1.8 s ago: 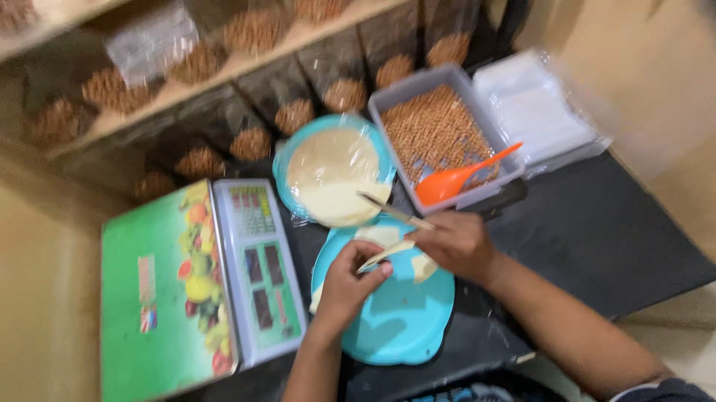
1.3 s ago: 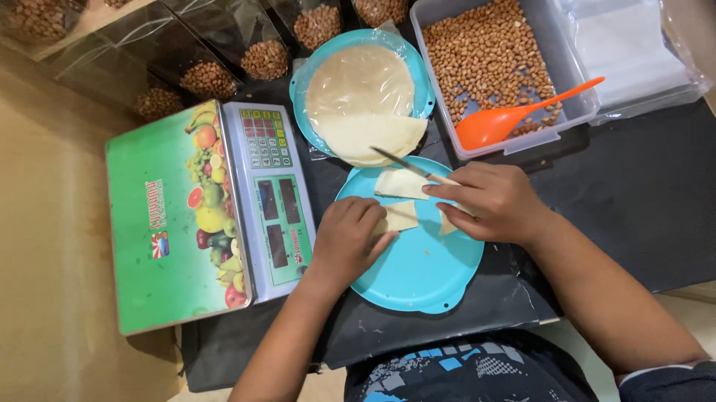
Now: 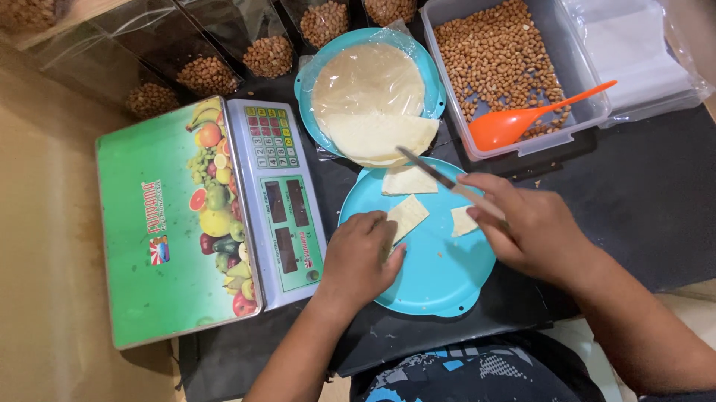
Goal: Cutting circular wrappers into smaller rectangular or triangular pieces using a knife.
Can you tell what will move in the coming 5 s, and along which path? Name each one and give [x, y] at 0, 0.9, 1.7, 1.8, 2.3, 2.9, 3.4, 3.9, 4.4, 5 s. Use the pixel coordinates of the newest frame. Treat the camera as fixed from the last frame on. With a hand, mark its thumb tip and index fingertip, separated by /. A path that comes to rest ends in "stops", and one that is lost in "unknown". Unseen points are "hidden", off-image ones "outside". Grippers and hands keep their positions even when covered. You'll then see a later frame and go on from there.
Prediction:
small knife with cream handle: [450, 184] [414, 239] [416, 241] [417, 241] [411, 233] [412, 232] [412, 234] [413, 235] [414, 239] [424, 253]
left hand: [403, 250]/[393, 227] [391, 245]/[390, 224] stops
right hand: [472, 214]/[466, 181] [448, 280]/[415, 232] [444, 284]/[413, 231] [441, 283]/[417, 232] [442, 281]/[408, 224] [444, 280]/[409, 225] [443, 282]/[408, 226] [445, 278]/[409, 225] [444, 287]/[410, 230] [457, 301]/[422, 243]

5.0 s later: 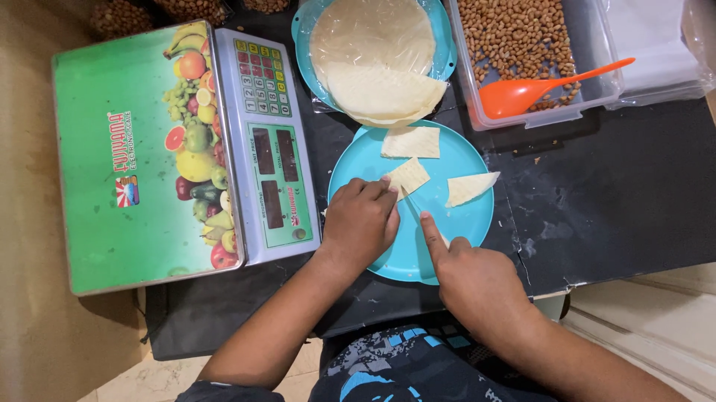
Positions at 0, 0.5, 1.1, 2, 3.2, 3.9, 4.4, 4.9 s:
small knife with cream handle: [427, 221] [436, 232] [419, 204] [415, 197] [414, 197] [414, 194] [414, 185] [412, 186]
right hand: [456, 271]/[426, 211] [467, 289]/[438, 225] [444, 251]/[417, 196] [442, 245]/[414, 189] [448, 242]/[414, 188] [446, 239]/[411, 187] [442, 232]/[413, 178] [442, 233]/[412, 177]

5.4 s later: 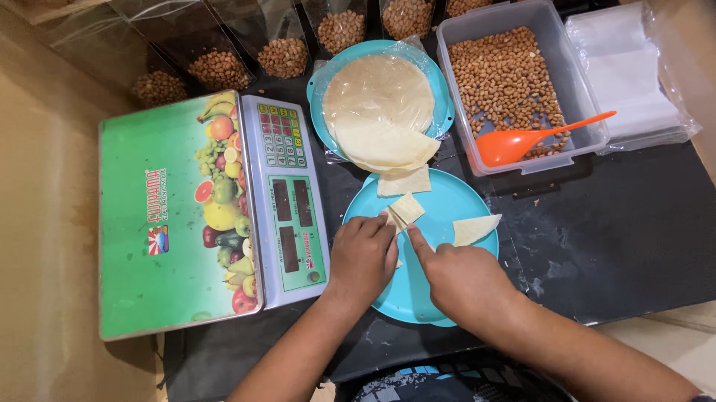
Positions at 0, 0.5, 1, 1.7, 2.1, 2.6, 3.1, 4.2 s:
small knife with cream handle: [414, 231] [421, 237] [422, 238] [468, 247] [540, 195] [544, 210] [492, 198] [448, 222]
rectangular wrapper piece: [405, 211] [409, 217] [414, 213] [426, 217] [441, 218] [442, 240] [444, 267] [444, 267]
small square wrapper piece: hidden hidden hidden [392, 226] [363, 211] stops
wide rectangular wrapper piece: [404, 182] [404, 182] [404, 182] [404, 182] [404, 182] [404, 182] [410, 187] [418, 198]
left hand: [393, 242]/[394, 225] [392, 243]/[395, 223] [402, 243]/[400, 230] [397, 246]/[397, 219] [433, 244]/[430, 220] [473, 252]/[462, 211] [415, 203]/[395, 188] [421, 232]/[419, 208]
right hand: [445, 276]/[414, 225] [448, 284]/[425, 231] [448, 283]/[426, 230] [493, 293]/[459, 237] [551, 219]/[552, 199] [548, 226]/[549, 211] [498, 210]/[494, 199] [477, 272]/[447, 216]

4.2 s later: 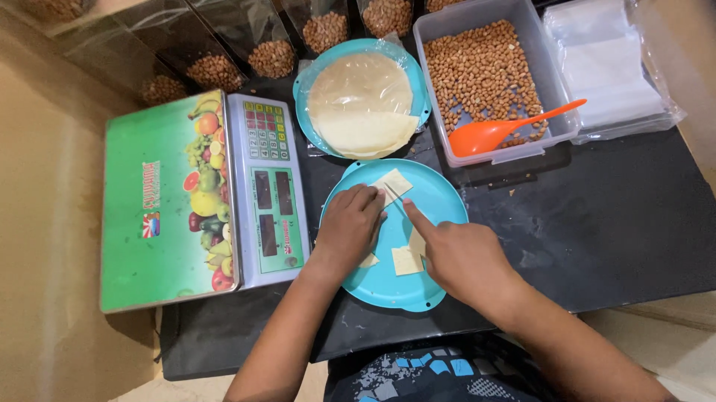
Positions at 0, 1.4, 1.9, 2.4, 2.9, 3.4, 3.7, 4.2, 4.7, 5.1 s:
small knife with cream handle: [407, 205] [401, 204] [402, 205] [406, 210] [410, 221] [418, 233] [436, 238] [410, 221] stops
wide rectangular wrapper piece: [390, 186] [390, 188] [389, 186] [389, 186] [387, 186] [384, 186] [377, 184] [376, 182] [385, 183] [386, 185]
left hand: [383, 216]/[382, 193] [369, 210]/[372, 195] [366, 211]/[371, 192] [363, 214]/[372, 191] [362, 215]/[370, 191] [369, 210]/[370, 194] [369, 207]/[367, 189] [348, 185]/[357, 184] [385, 187]/[383, 180] [386, 188]/[383, 179]
right hand: [433, 253]/[406, 200] [410, 235]/[386, 188] [413, 238]/[391, 190] [422, 248]/[396, 198] [428, 262]/[403, 211] [434, 276]/[408, 221] [438, 257]/[419, 227] [402, 191]/[399, 161] [404, 181]/[398, 178] [397, 190]/[398, 186]

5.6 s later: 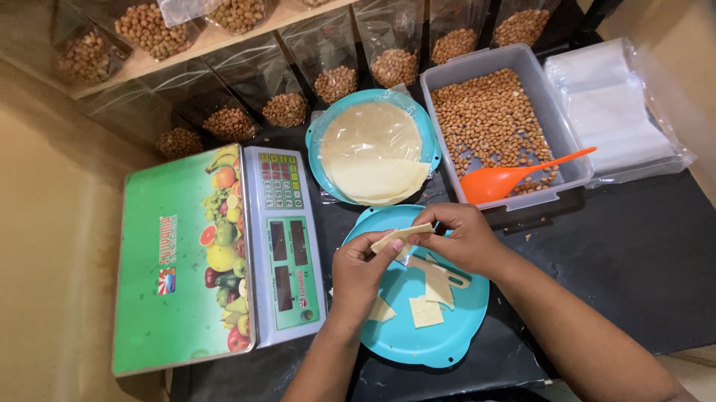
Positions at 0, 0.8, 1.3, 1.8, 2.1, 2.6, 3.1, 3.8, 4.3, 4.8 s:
wide rectangular wrapper piece: [402, 238] [382, 287] [368, 275] [372, 272] [382, 256] [372, 236] [402, 259] stops
small square wrapper piece: hidden [435, 226] [417, 240] [428, 227] [437, 222] [431, 227] [413, 244] stops
larger triangular wrapper piece: [380, 309] [380, 309] [380, 309] [380, 309] [380, 309] [380, 309] [380, 309] [369, 302] [388, 229] [401, 227]
left hand: [398, 244]/[398, 234] [376, 265]/[380, 259] [367, 247]/[373, 239] [377, 255]/[375, 232] [388, 250]/[381, 228] [373, 237]/[370, 225] [367, 247]/[348, 217] [372, 316]/[353, 298] [390, 243]/[380, 228] [397, 240]/[393, 229]
right hand: [413, 240]/[414, 234] [441, 224]/[441, 218] [423, 243]/[417, 242] [417, 235]/[420, 213] [434, 233]/[433, 203] [427, 240]/[419, 217] [435, 238]/[430, 215] [437, 273]/[424, 255] [431, 249]/[433, 228] [433, 229]/[434, 220]

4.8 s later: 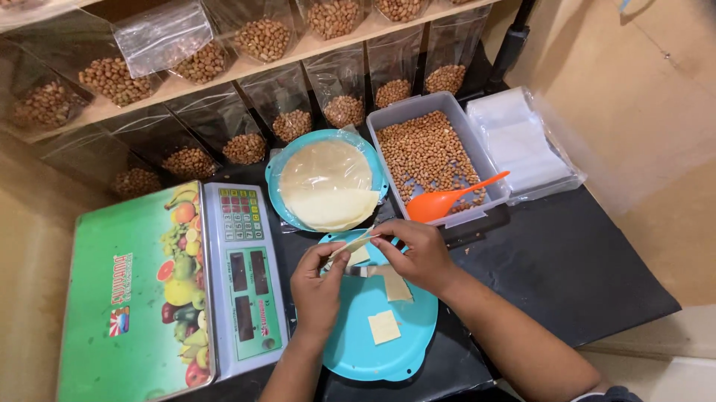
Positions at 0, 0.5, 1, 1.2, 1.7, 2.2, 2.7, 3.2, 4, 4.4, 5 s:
larger triangular wrapper piece: [352, 246] [358, 249] [376, 225] [366, 238] [351, 245] [348, 244] [367, 237] [365, 242] [366, 248] [362, 251] [357, 245]
left hand: [346, 255]/[342, 245] [345, 256]/[338, 244] [336, 254]/[322, 240] [328, 251]/[313, 240] [315, 249]/[299, 242] [317, 249]/[301, 245] [348, 256]/[331, 233] [348, 252]/[341, 239] [350, 254]/[346, 248] [359, 263]/[357, 254] [350, 256]/[351, 249]
right hand: [375, 240]/[376, 232] [381, 236]/[380, 231] [410, 212]/[405, 208] [398, 222]/[394, 219] [376, 243]/[381, 243] [372, 243]/[375, 244] [394, 224]/[397, 214] [387, 238]/[389, 229] [383, 247]/[378, 236] [377, 250]/[374, 240] [383, 238]/[382, 219]

